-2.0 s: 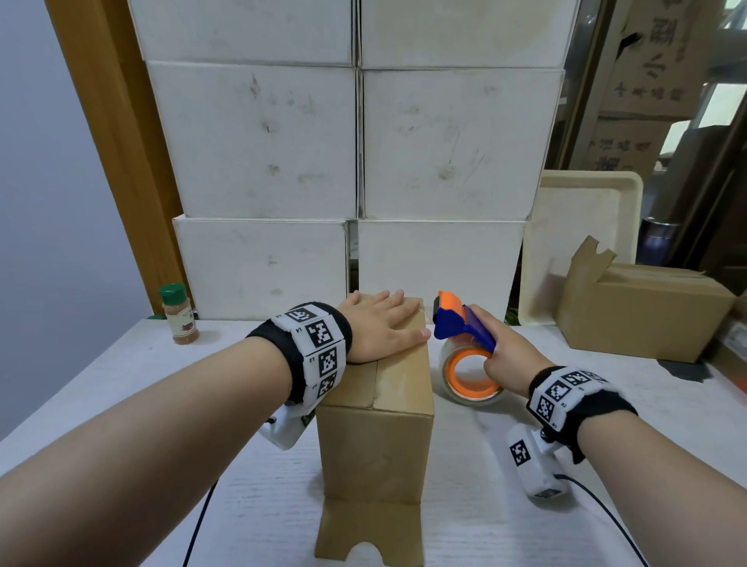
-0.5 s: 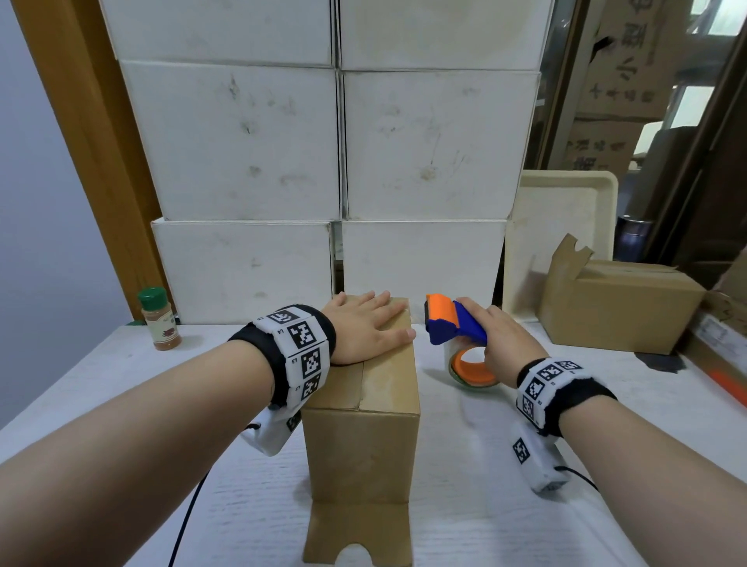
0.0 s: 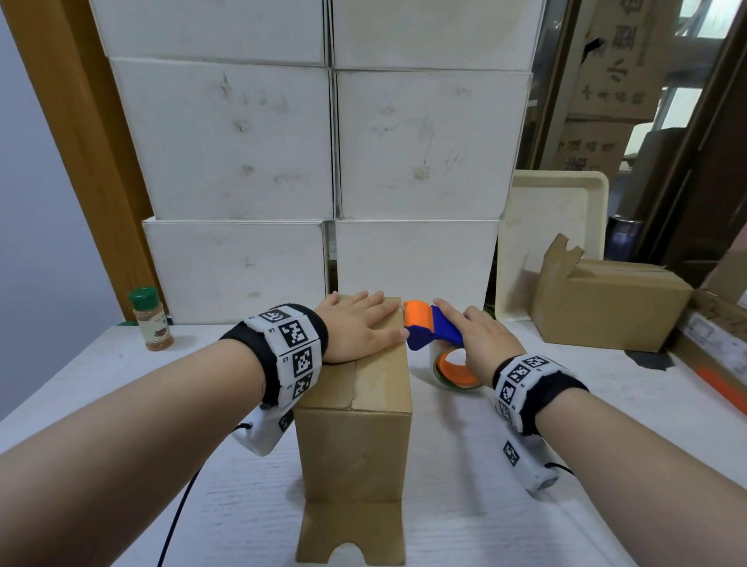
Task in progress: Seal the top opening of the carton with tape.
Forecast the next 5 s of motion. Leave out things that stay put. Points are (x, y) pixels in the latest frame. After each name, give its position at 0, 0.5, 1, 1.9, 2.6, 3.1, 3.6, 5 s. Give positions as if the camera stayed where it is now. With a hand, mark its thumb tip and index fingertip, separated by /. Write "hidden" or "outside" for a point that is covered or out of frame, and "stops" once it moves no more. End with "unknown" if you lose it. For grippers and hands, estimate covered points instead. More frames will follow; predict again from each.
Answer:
blue and orange tape dispenser: (445, 341) (443, 342) (451, 342) (435, 353) (438, 302) (398, 286) (393, 298) (425, 274)
left hand: (407, 331)/(398, 300) (409, 330)/(396, 304) (399, 332)/(392, 296) (400, 330)/(391, 294) (401, 329)/(379, 290) (405, 329)/(381, 292) (405, 328)/(381, 289) (393, 328)/(383, 306)
right hand: (471, 343)/(438, 293) (451, 347)/(435, 285) (464, 348)/(430, 298) (419, 359)/(400, 330) (444, 298)/(441, 280) (399, 287)/(407, 263) (391, 296)/(404, 272) (431, 274)/(429, 238)

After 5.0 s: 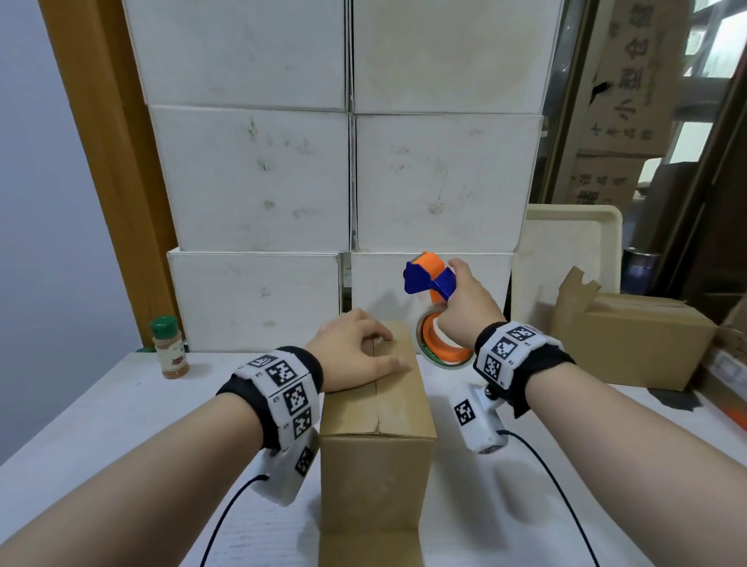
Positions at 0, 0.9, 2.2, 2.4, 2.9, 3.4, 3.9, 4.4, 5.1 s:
narrow brown cardboard carton: (376, 436) (382, 410) (385, 412) stops
blue and orange tape dispenser: (440, 307) (435, 324) (397, 335) (399, 335) (398, 334) (396, 333) (394, 334) (402, 336) (445, 350)
left hand: (410, 364)/(398, 340) (395, 353)/(383, 331) (373, 338)/(359, 343) (337, 342)/(330, 340) (325, 322)/(352, 323) (328, 327)/(350, 324) (330, 333)/(350, 328) (342, 352)/(343, 367) (332, 360)/(362, 362)
right hand: (446, 308)/(444, 272) (444, 316)/(403, 272) (409, 316)/(353, 304) (409, 316)/(354, 302) (409, 316)/(353, 292) (407, 315)/(356, 298) (405, 315)/(355, 300) (417, 312)/(366, 306) (450, 324)/(396, 310)

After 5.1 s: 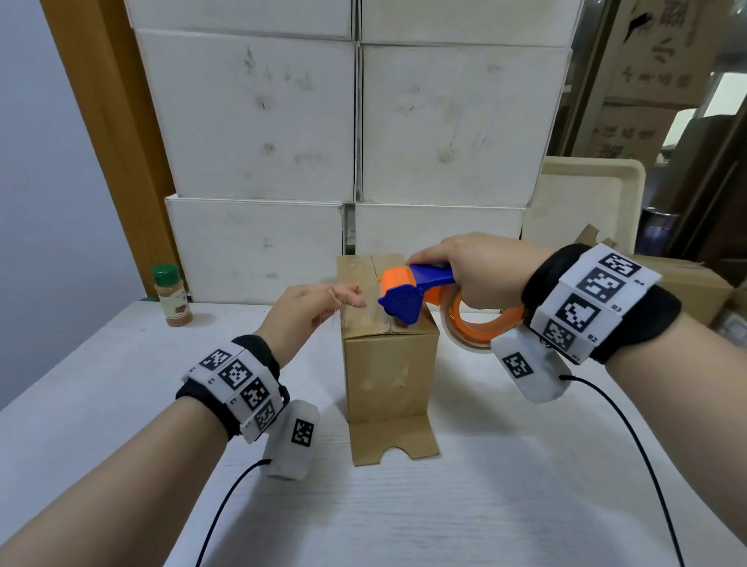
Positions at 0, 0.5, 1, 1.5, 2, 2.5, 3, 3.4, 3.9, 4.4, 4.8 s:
left hand: (333, 307)/(364, 310) (344, 316)/(329, 327) (339, 313)/(336, 330) (344, 318)/(331, 329) (347, 323)/(337, 338) (337, 342)/(340, 348) (348, 329)/(340, 324) (344, 328)/(344, 285) (339, 345)/(357, 285) (361, 284)/(360, 275) (359, 294)/(362, 296)
right hand: (456, 274)/(400, 259) (460, 279)/(403, 266) (456, 284)/(403, 272) (459, 284)/(405, 274) (462, 287)/(409, 274) (463, 290)/(413, 273) (463, 292)/(413, 272) (461, 292)/(413, 273) (460, 294)/(413, 274) (455, 295)/(406, 273) (454, 285)/(402, 258)

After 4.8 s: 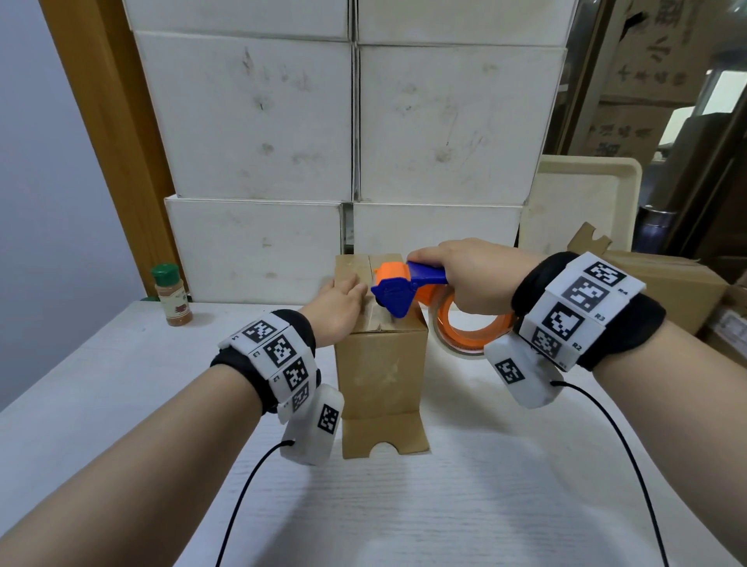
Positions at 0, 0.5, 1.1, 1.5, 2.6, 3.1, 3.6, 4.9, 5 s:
narrow brown cardboard carton: (381, 348) (382, 349) (367, 347) (357, 346) (361, 347) stops
blue and orange tape dispenser: (441, 299) (481, 311) (463, 318) (449, 320) (454, 357) (451, 358) (452, 358) (467, 363) (466, 361)
left hand: (357, 292)/(360, 294) (364, 287)/(354, 273) (350, 285)/(346, 281) (370, 286)/(366, 285) (388, 285)/(373, 274) (417, 292)/(371, 278) (411, 304)/(375, 280) (421, 327)/(367, 274) (420, 326)/(366, 275)
right hand: (451, 282)/(399, 256) (486, 293)/(434, 272) (470, 308)/(421, 275) (456, 312)/(410, 275) (472, 355)/(430, 311) (459, 363)/(429, 308) (459, 368)/(431, 314) (466, 363)/(433, 313) (466, 358)/(431, 314)

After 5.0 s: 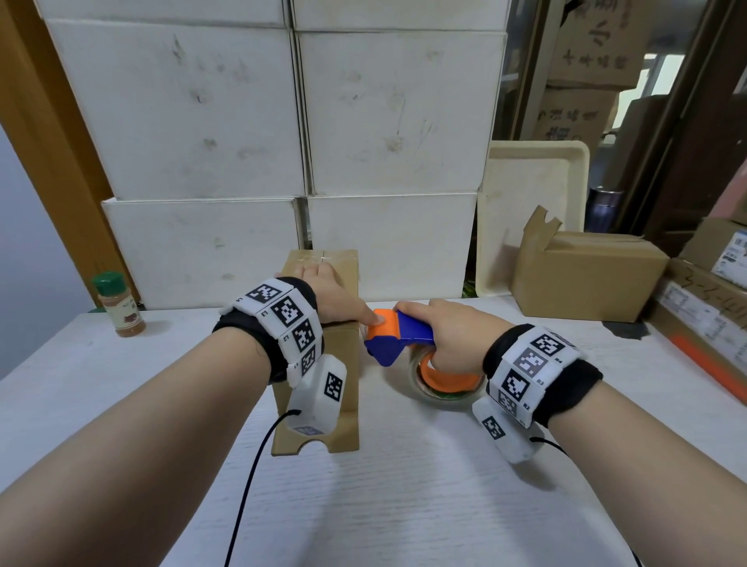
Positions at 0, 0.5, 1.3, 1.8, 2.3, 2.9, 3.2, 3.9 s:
blue and orange tape dispenser: (425, 350) (413, 331) (420, 342) (436, 347) (422, 350) (414, 350) (411, 349) (412, 335)
left hand: (378, 318)/(323, 271) (377, 315)/(325, 274) (378, 313)/(322, 267) (372, 311)/(324, 270) (365, 309)/(326, 271) (370, 325)/(327, 278) (369, 331)/(323, 278) (373, 318)/(324, 277)
right hand: (424, 347)/(388, 306) (419, 315)/(389, 285) (426, 329)/(389, 297) (452, 338)/(405, 301) (435, 343)/(392, 298) (428, 346)/(387, 299) (422, 339)/(385, 296) (419, 310)/(383, 284)

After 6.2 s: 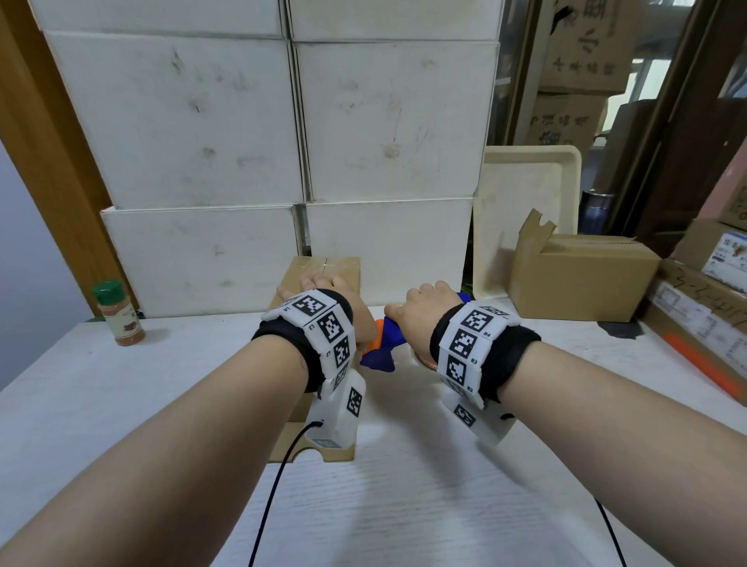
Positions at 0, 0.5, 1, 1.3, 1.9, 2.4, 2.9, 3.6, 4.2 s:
narrow brown cardboard carton: (317, 353) (318, 353) (319, 353) (319, 356) (328, 348) (339, 339) (363, 335) (367, 342) (367, 342)
blue and orange tape dispenser: (409, 339) (407, 342) (409, 341) (405, 343) (432, 301) (424, 264) (394, 248) (365, 262) (361, 265)
right hand: (418, 330)/(396, 309) (414, 333)/(398, 315) (414, 333)/(399, 316) (412, 335)/(398, 319) (445, 283)/(413, 264) (437, 251)/(394, 224) (408, 234)/(361, 207) (378, 242)/(331, 227) (371, 244)/(329, 233)

